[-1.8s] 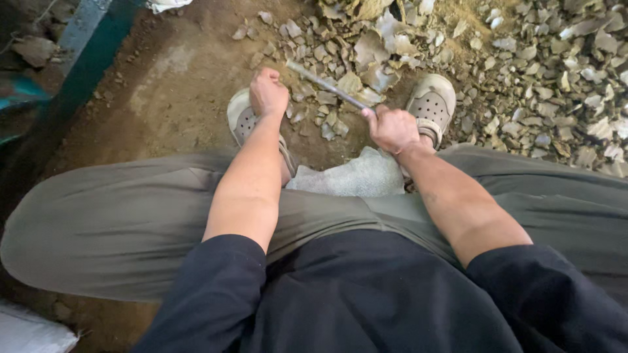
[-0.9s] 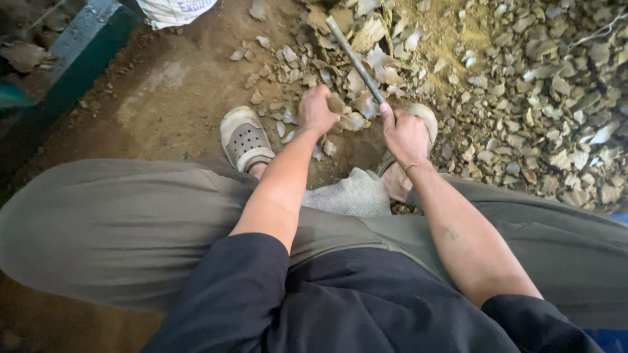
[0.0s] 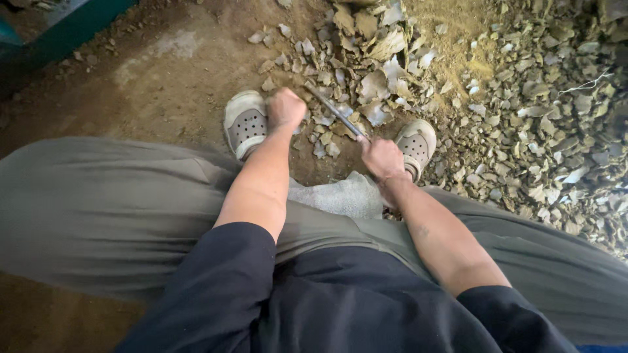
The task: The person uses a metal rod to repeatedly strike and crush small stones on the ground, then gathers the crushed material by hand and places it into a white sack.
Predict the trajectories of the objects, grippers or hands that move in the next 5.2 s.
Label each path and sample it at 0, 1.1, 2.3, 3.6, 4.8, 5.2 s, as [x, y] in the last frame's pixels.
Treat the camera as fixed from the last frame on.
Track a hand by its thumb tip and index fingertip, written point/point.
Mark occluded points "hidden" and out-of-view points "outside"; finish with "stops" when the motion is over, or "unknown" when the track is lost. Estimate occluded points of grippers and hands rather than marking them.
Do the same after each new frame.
metal rod: [336, 112] [367, 95] [332, 85] [337, 100] [423, 61] [317, 76]
pale gray stone flake: hidden hidden hidden hidden [372, 95] [289, 71]
left hand: [299, 101]/[301, 101] [328, 103]/[328, 98] [295, 83]/[287, 85] [280, 76]/[280, 75] [360, 86]/[359, 86] [281, 77]/[275, 78]
right hand: [361, 138]/[373, 148] [386, 120]/[395, 138] [352, 124]/[360, 137] [358, 133]/[365, 151] [421, 109]/[415, 132] [342, 122]/[350, 134]

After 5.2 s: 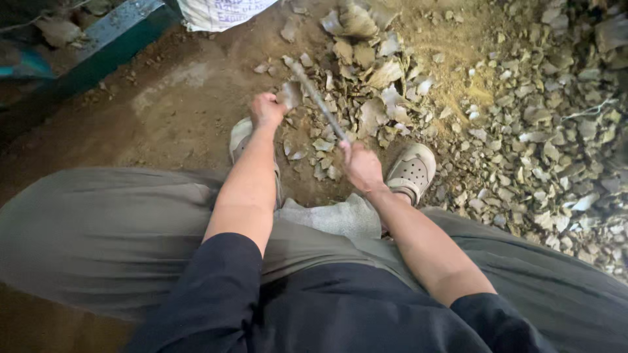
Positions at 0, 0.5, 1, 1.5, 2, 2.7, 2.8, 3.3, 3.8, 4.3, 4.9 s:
metal rod: [318, 100] [323, 118] [316, 114] [330, 113] [340, 119] [336, 121] [343, 105] [405, 85] [385, 82] [324, 125] [335, 116]
large jagged beige stone flake: [372, 116] [372, 116] [372, 116] [372, 116] [372, 116] [372, 116] [372, 116] [368, 104] [347, 116] [263, 55] [291, 76]
left hand: [283, 102]/[277, 103] [291, 101]/[285, 99] [291, 100]/[288, 96] [288, 101]/[289, 98] [316, 130]/[302, 121] [292, 99]/[289, 91] [311, 106]/[311, 101] [363, 129]/[364, 119] [335, 113]/[335, 83] [267, 91]/[255, 82] [271, 80]/[271, 79]
right hand: [343, 143]/[351, 153] [345, 149]/[356, 160] [340, 150]/[350, 165] [352, 148]/[361, 160] [361, 150]/[369, 162] [356, 150]/[362, 165] [362, 145]/[367, 159] [407, 133]/[403, 150] [389, 131]/[387, 148] [347, 152]/[355, 164] [355, 149]/[361, 164]

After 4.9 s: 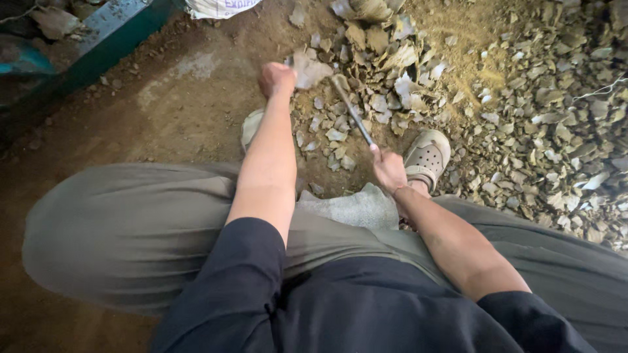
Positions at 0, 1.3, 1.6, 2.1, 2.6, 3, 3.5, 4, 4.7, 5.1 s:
metal rod: [353, 111] [335, 111] [334, 113] [350, 101] [341, 115] [345, 110] [361, 102] [351, 94] [335, 104] [344, 110]
left hand: [289, 73]/[288, 72] [307, 93]/[304, 88] [307, 91]/[304, 89] [310, 109]/[299, 94] [303, 111]/[298, 102] [305, 94]/[299, 92] [296, 84]/[298, 81] [293, 76]/[290, 54] [300, 89]/[298, 85] [306, 87]/[306, 75]
right hand: [374, 146]/[378, 161] [359, 142]/[367, 153] [357, 145]/[367, 159] [365, 146]/[369, 158] [363, 145]/[370, 158] [365, 143]/[372, 154] [370, 140]/[373, 154] [371, 138]/[378, 150] [359, 142]/[366, 152] [365, 143]/[371, 155]

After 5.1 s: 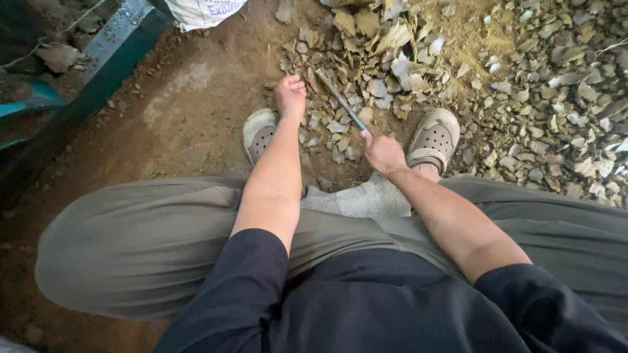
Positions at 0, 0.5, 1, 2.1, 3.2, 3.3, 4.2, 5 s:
metal rod: [341, 100] [350, 93] [347, 107] [348, 102] [336, 87] [331, 95] [351, 95] [352, 50]
left hand: [302, 83]/[300, 72] [300, 104]/[264, 81] [302, 109]/[285, 86] [280, 75]/[277, 69] [300, 86]/[299, 81] [288, 77]/[289, 73] [303, 49]/[304, 42] [292, 35]/[288, 22]
right hand: [366, 131]/[376, 142] [372, 130]/[381, 143] [373, 133]/[381, 144] [373, 135]/[382, 146] [367, 131]/[374, 139] [361, 133]/[371, 143] [375, 136]/[383, 147] [370, 101]/[373, 114]

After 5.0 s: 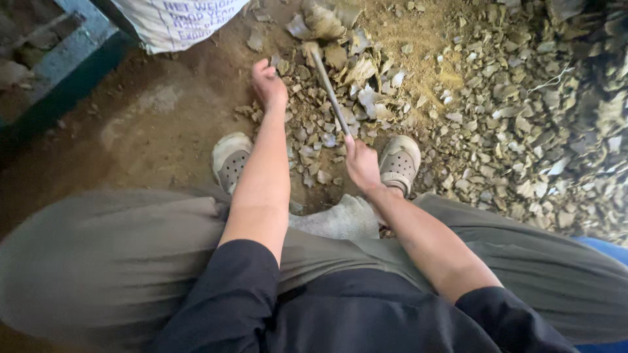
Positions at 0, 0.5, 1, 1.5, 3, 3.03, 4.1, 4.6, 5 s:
metal rod: [331, 92] [329, 81] [332, 130] [333, 129] [330, 116] [328, 118] [327, 123] [327, 129] [324, 128]
curved olive-brown stone flake: [324, 23] [324, 23] [292, 26] [314, 34] [297, 112] [296, 111] [307, 123] [303, 130] [300, 127]
left hand: [270, 73]/[266, 61] [282, 58]/[279, 38] [315, 62]/[321, 54] [303, 51]/[304, 48] [292, 135]/[277, 118] [292, 135]/[277, 118] [293, 133]/[283, 125] [290, 135]/[280, 126] [287, 133]/[280, 126]
right hand: [350, 140]/[352, 152] [343, 134]/[344, 152] [345, 152]/[350, 175] [353, 165]/[355, 181] [350, 157]/[355, 168] [350, 158]/[355, 169] [345, 163]/[348, 175] stops

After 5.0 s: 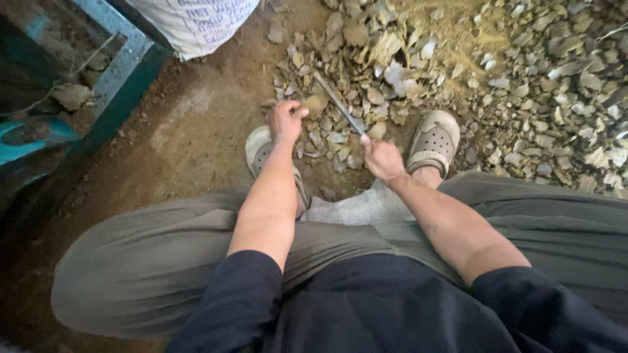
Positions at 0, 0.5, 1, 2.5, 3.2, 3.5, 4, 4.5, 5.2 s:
metal rod: [339, 104] [341, 95] [337, 109] [336, 101] [343, 90] [353, 84] [387, 68] [400, 65] [346, 83]
flat gray-brown stone flake: hidden hidden [350, 30] [350, 30] [350, 30] [350, 30] [341, 36] [339, 61] [297, 80]
left hand: [305, 113]/[297, 107] [305, 109]/[301, 105] [307, 104]/[296, 104] [306, 101]/[308, 101] [297, 90]/[296, 84] [316, 82]/[314, 75] [355, 73]/[350, 61] [325, 71]/[320, 70] [296, 89]/[295, 91]
right hand: [365, 139]/[372, 153] [365, 135]/[370, 147] [361, 140]/[366, 157] [365, 144]/[374, 151] [370, 135]/[375, 146] [373, 129]/[377, 142] [395, 118]/[391, 140] [400, 113]/[394, 133] [364, 128]/[370, 141]

